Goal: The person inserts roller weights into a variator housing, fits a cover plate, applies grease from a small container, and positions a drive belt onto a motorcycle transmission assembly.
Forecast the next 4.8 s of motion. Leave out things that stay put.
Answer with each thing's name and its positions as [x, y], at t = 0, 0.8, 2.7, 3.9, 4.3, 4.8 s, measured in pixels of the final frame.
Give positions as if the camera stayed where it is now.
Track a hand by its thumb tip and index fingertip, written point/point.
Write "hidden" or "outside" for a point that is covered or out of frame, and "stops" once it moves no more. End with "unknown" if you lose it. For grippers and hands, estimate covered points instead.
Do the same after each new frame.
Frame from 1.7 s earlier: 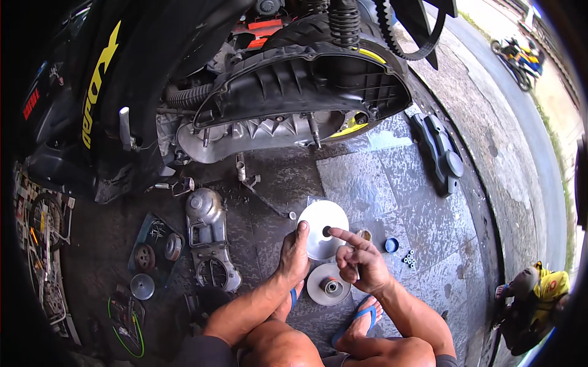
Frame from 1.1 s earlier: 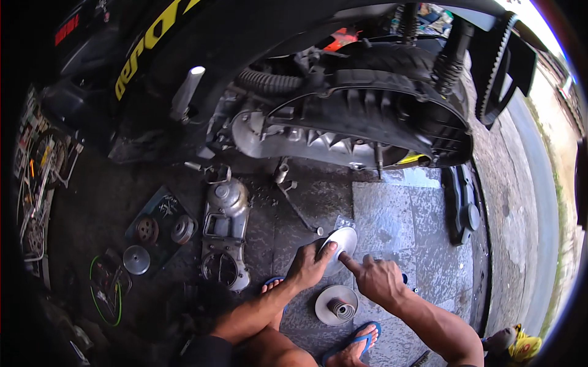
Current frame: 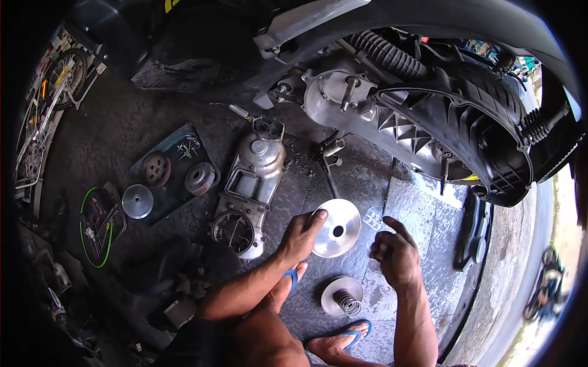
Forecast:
silver variator pulley: [335, 228] [329, 221] [332, 137] [337, 97] stops
short metal sleeve bushing: hidden [336, 232] hidden hidden [344, 98] [344, 98]
left hand: [324, 212]/[330, 221] [320, 218]/[323, 221] [334, 144]/[342, 167] [325, 182]/[328, 193] [243, 238]/[246, 243] [283, 255]/[280, 253]
right hand: [383, 238]/[381, 223] [341, 240]/[366, 212] [376, 120]/[363, 130] [350, 252]/[354, 243] [367, 253]/[375, 243] [484, 230]/[497, 233]

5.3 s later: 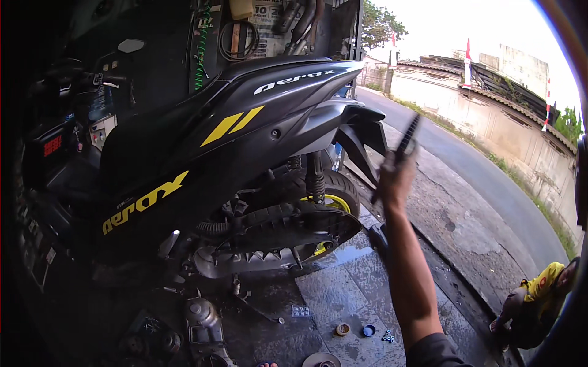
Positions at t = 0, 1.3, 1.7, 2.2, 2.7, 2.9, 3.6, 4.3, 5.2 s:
black toothed drive belt: [401, 151] [312, 313] [290, 334] [300, 334] [285, 303] [270, 286] [251, 261] [256, 262] [255, 264]
left hand: outside [254, 327]/[263, 334] [304, 348]/[299, 338] [273, 338]/[267, 331] [250, 324]/[260, 321] [237, 295]/[247, 293] [233, 254]/[236, 263] [252, 266]/[250, 262] [186, 353]/[182, 350]
right hand: [389, 156]/[415, 142] [371, 306]/[357, 304] [293, 331]/[306, 315] [304, 327]/[322, 312] [310, 291]/[316, 298] [295, 278]/[302, 288] [281, 249]/[279, 258] [281, 268]/[282, 268] [390, 323]/[390, 318]

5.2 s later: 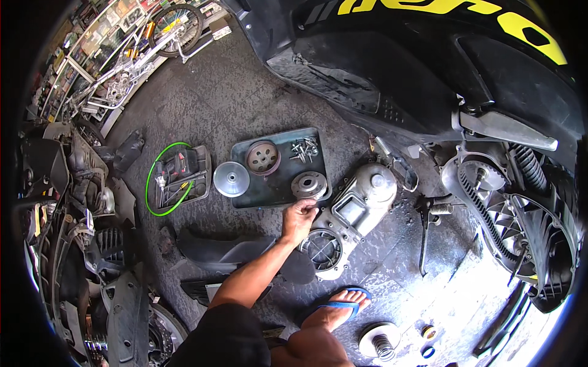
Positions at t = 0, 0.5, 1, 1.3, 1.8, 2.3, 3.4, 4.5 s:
left hand: [316, 210]/[315, 203] [309, 215]/[307, 207] [291, 205]/[291, 201] [230, 166]/[219, 172] [293, 161]/[300, 151] [301, 152]/[298, 146] [302, 154]/[302, 148] [454, 211]/[450, 210]
right hand: outside outside outside outside outside outside outside [455, 263]/[462, 259]

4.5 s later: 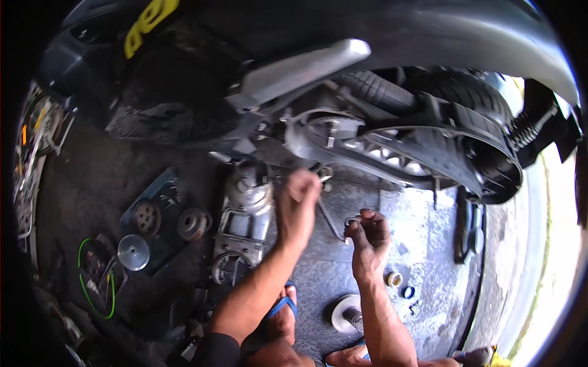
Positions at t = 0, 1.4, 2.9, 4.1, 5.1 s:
silver variator pulley: [329, 127] hidden [314, 132] [324, 129] [329, 129]
black toothed drive belt: [377, 162] [555, 159] [547, 142] stops
right hand: [353, 225]/[361, 216] [364, 280]/[367, 275] [363, 141]/[363, 133] [357, 128]/[356, 131] [364, 129]/[357, 127]

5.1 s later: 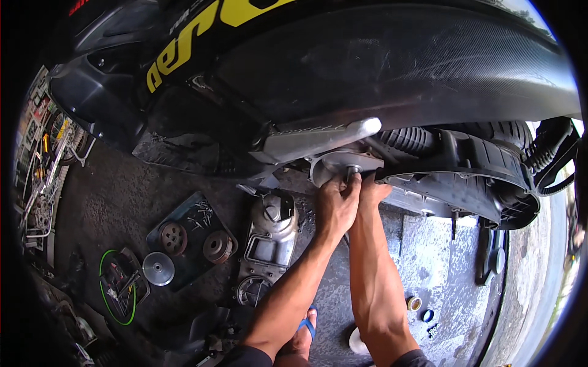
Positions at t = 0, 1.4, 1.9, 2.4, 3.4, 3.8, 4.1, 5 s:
silver variator pulley: [349, 164] [355, 171] [316, 238] [324, 240] [321, 237] [349, 197] [357, 196] [349, 180]
short metal sleeve bushing: [353, 172] [351, 185] [310, 250] [317, 251] [315, 248] [343, 213] [355, 215] hidden
left hand: [354, 174]/[351, 181] [326, 157]/[333, 159] [281, 229]/[301, 221] [287, 230]/[306, 221] [285, 226]/[304, 220] [311, 192]/[328, 184] [325, 190]/[333, 187] [347, 192]/[348, 216]
right hand: [384, 160]/[378, 157] [389, 166]/[382, 161] [365, 207]/[363, 205] [358, 180]/[358, 178] [361, 161]/[350, 156] [395, 186]/[379, 185] [399, 183]/[383, 187] [387, 175]/[380, 180]

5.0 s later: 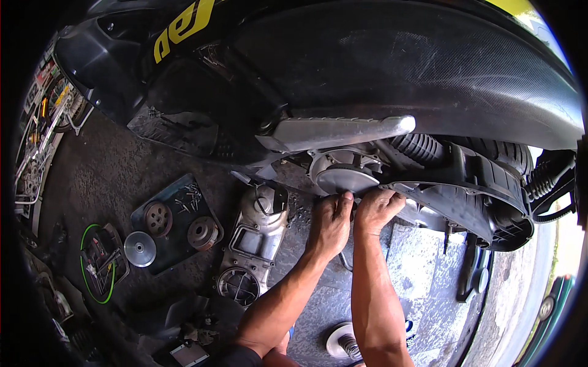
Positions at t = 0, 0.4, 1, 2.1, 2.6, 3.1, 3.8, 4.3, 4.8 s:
silver variator pulley: [347, 181] [347, 168] [349, 167] [349, 178] [360, 163] stops
left hand: [347, 192]/[344, 217] [347, 178]/[353, 197] [350, 177]/[353, 196] [358, 170]/[360, 186] [373, 161]/[371, 183] [254, 257]/[256, 265] [124, 242]/[130, 253] [196, 207]/[191, 200] [200, 201]/[194, 194]
right hand: [388, 181]/[380, 185] [384, 177]/[382, 173] [381, 179]/[377, 172] [399, 193]/[397, 185] [362, 281]/[354, 278] [389, 289]/[391, 285] [403, 292]/[404, 289] [395, 295]/[395, 295] [402, 305]/[401, 306]

